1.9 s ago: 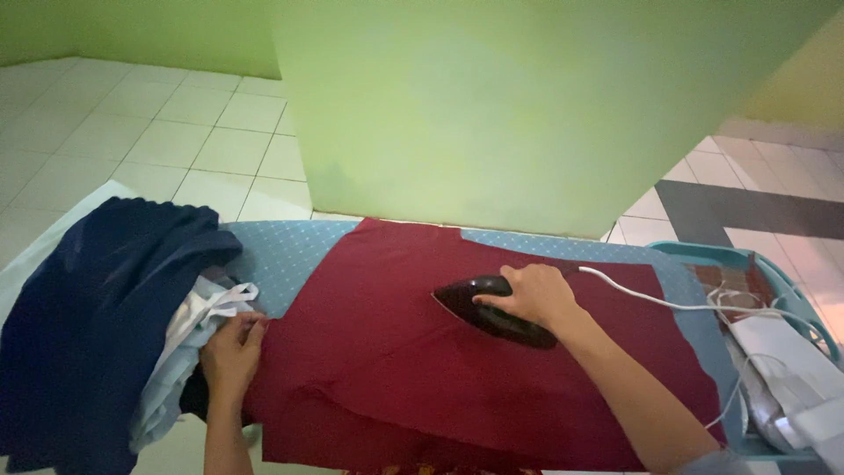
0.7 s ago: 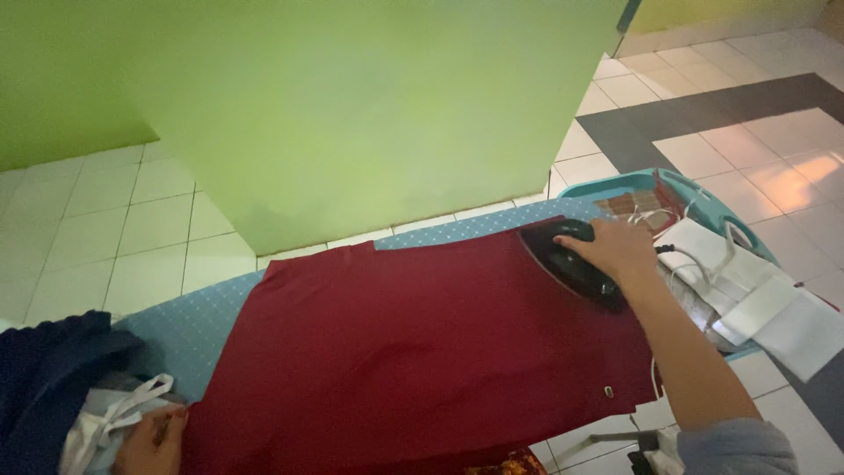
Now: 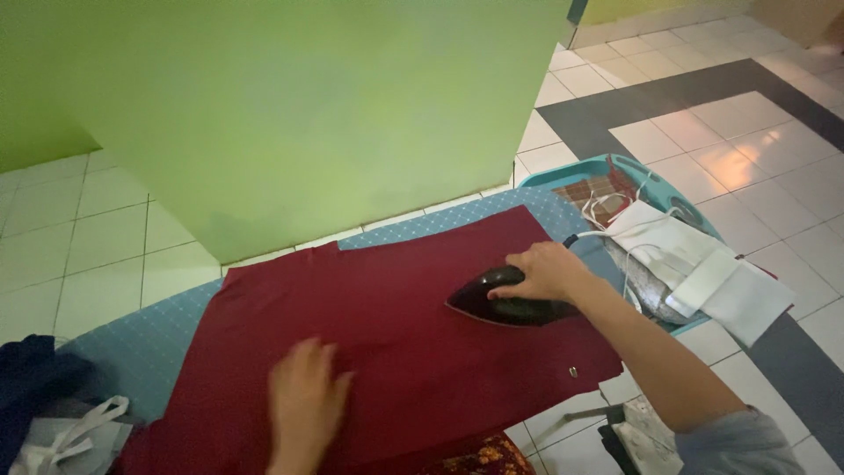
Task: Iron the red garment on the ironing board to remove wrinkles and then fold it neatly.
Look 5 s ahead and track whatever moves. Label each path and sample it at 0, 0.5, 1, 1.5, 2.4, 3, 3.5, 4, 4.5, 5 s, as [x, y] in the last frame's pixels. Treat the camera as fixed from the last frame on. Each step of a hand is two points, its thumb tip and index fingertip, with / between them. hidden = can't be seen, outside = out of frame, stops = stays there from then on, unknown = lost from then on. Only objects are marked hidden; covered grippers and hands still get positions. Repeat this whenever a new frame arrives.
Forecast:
black clothes iron: [510, 298] [546, 276] [516, 230] [455, 235] [470, 278] [341, 311] [285, 331] [251, 354] [221, 331] [217, 366]
left hand: [348, 375]/[331, 348] [405, 365]/[383, 326] [406, 367]/[383, 327] [401, 367]/[378, 329] [369, 380]/[342, 342] [278, 406]/[246, 383] [266, 410]/[233, 393] [259, 412]/[224, 398] [249, 413]/[218, 398] [246, 416]/[188, 404]
right hand: [493, 296]/[516, 273] [533, 276]/[558, 250] [502, 232]/[524, 202] [438, 239]/[462, 210] [457, 280]/[482, 256] [323, 317]/[352, 281] [257, 334]/[294, 293] [229, 367]/[264, 323] [178, 331]/[228, 299] [187, 374]/[227, 331]

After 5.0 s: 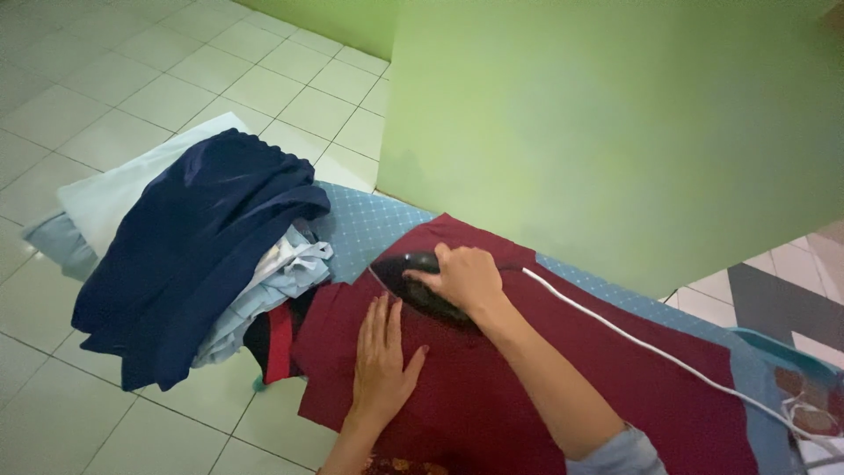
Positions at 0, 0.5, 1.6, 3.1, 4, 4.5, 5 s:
black clothes iron: [426, 288] [460, 295] [634, 344] [755, 404] [585, 320] [563, 304] [715, 377]
left hand: [423, 345]/[399, 302] [424, 344]/[409, 311] [508, 311]/[496, 274] [502, 310]/[492, 275] [438, 287]/[432, 251] stops
right hand: [406, 277]/[449, 267] [439, 286]/[479, 279] [629, 318]/[658, 329] [759, 372]/[794, 394] [568, 304]/[598, 303] [548, 287]/[577, 285] [712, 348]/[738, 359]

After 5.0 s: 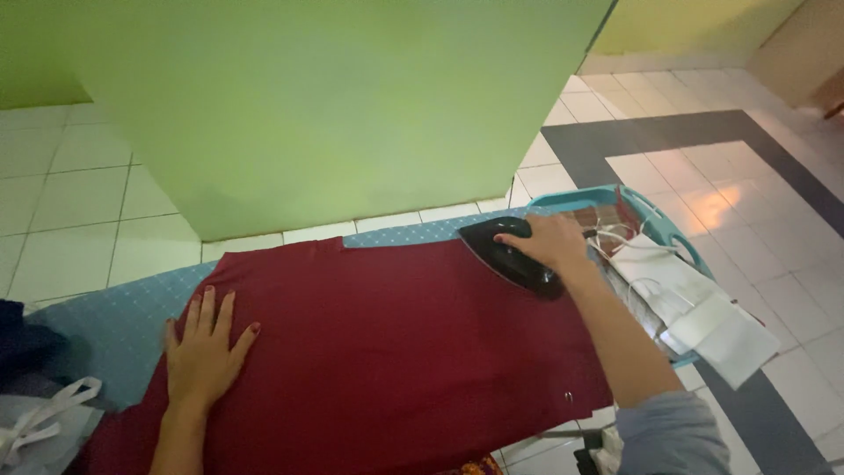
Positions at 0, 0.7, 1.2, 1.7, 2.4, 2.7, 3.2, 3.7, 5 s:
black clothes iron: [513, 255] [360, 314] [269, 309] [272, 342] [454, 300] [520, 290] [543, 266] [535, 273] [274, 304]
left hand: [256, 327]/[230, 294] [240, 319]/[217, 296] [190, 320]/[174, 300] [162, 323]/[176, 300] [206, 316]/[203, 303] [214, 317]/[210, 305] [222, 317]/[214, 301] [217, 322]/[204, 304] [170, 327]/[141, 314]
right hand: [496, 236]/[524, 229] [340, 314]/[374, 283] [236, 302]/[281, 278] [248, 351]/[281, 312] [437, 295]/[469, 275] [505, 278]/[542, 269] [531, 244]/[565, 247] [521, 257]/[556, 246] [248, 305]/[286, 276]

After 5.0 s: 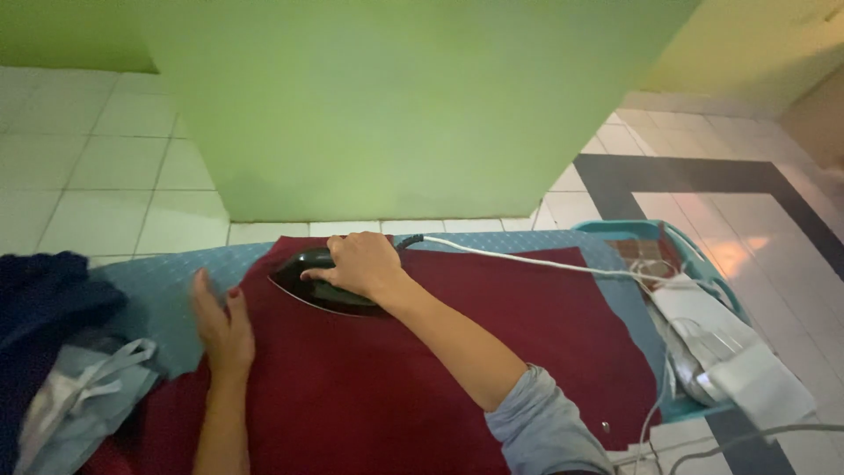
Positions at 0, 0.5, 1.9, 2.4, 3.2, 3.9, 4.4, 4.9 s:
black clothes iron: [330, 282] [304, 282] [517, 291] [586, 285] [561, 276] [578, 264] [645, 226] [666, 241]
left hand: [232, 289]/[204, 273] [225, 293]/[201, 275] [283, 306]/[262, 275] [283, 304]/[264, 273] [275, 298]/[251, 270] [273, 292]/[247, 264] stops
right hand: [308, 279]/[342, 257] [272, 278]/[311, 256] [499, 271]/[536, 266] [582, 253]/[615, 266] [552, 264]/[581, 256] [571, 239]/[605, 244] [664, 226]/[674, 208] [666, 248]/[690, 244]

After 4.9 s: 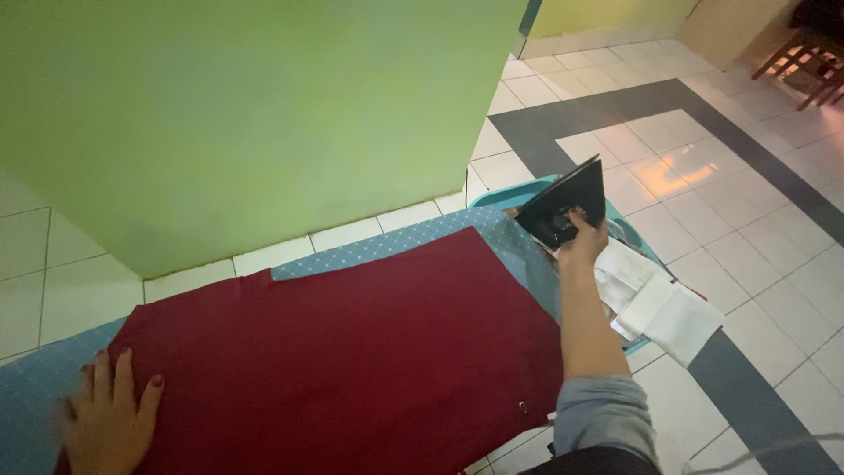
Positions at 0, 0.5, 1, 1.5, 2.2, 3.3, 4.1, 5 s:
black clothes iron: [566, 206] [553, 198] [546, 200] [547, 198] [529, 214] stops
dark red shirt: [327, 369] [327, 369] [327, 369] [327, 369] [327, 369] [307, 403] [303, 442] [294, 464]
left hand: [161, 376]/[123, 354] [162, 377]/[126, 354] [161, 378]/[124, 355] [159, 379]/[122, 356] [160, 384]/[116, 356] [87, 287]/[84, 290] outside/[117, 464] outside
right hand: [566, 214]/[587, 204] [557, 201]/[563, 206] [548, 209]/[553, 212] [550, 203]/[562, 200] [564, 203]/[598, 194] [454, 247]/[456, 238] [475, 308]/[466, 306] [142, 465]/[109, 470]

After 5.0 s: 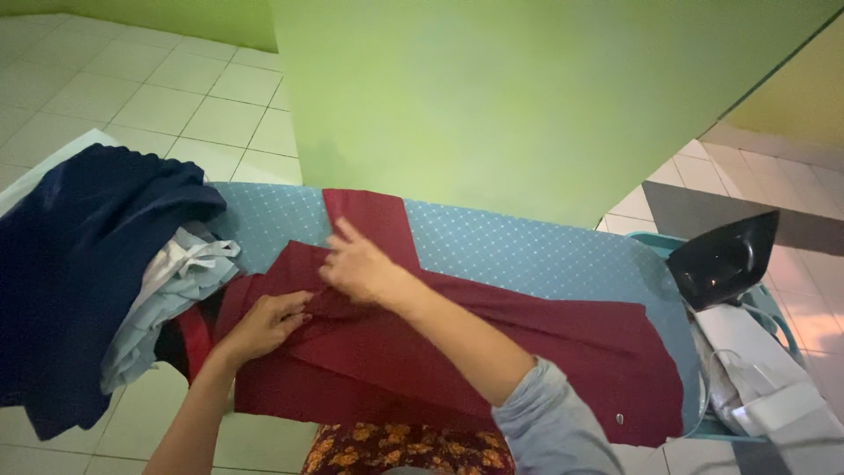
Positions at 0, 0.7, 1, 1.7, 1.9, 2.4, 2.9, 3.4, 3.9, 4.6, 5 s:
dark red shirt: [435, 350] [439, 346] [433, 353] [421, 340] [420, 339] [415, 345] [406, 341] [413, 337] [413, 337] [426, 352] [422, 357]
left hand: [311, 319]/[328, 301] [303, 310]/[321, 303] [287, 316]/[319, 322] [296, 239]/[284, 230] [297, 239]/[291, 227] [312, 246]/[301, 229] [420, 269]/[416, 268] [435, 295]/[434, 268] [388, 302]/[385, 268] [369, 448]/[356, 434] [396, 435]/[387, 472]
right hand: [347, 285]/[329, 275] [588, 288]/[587, 273] unknown

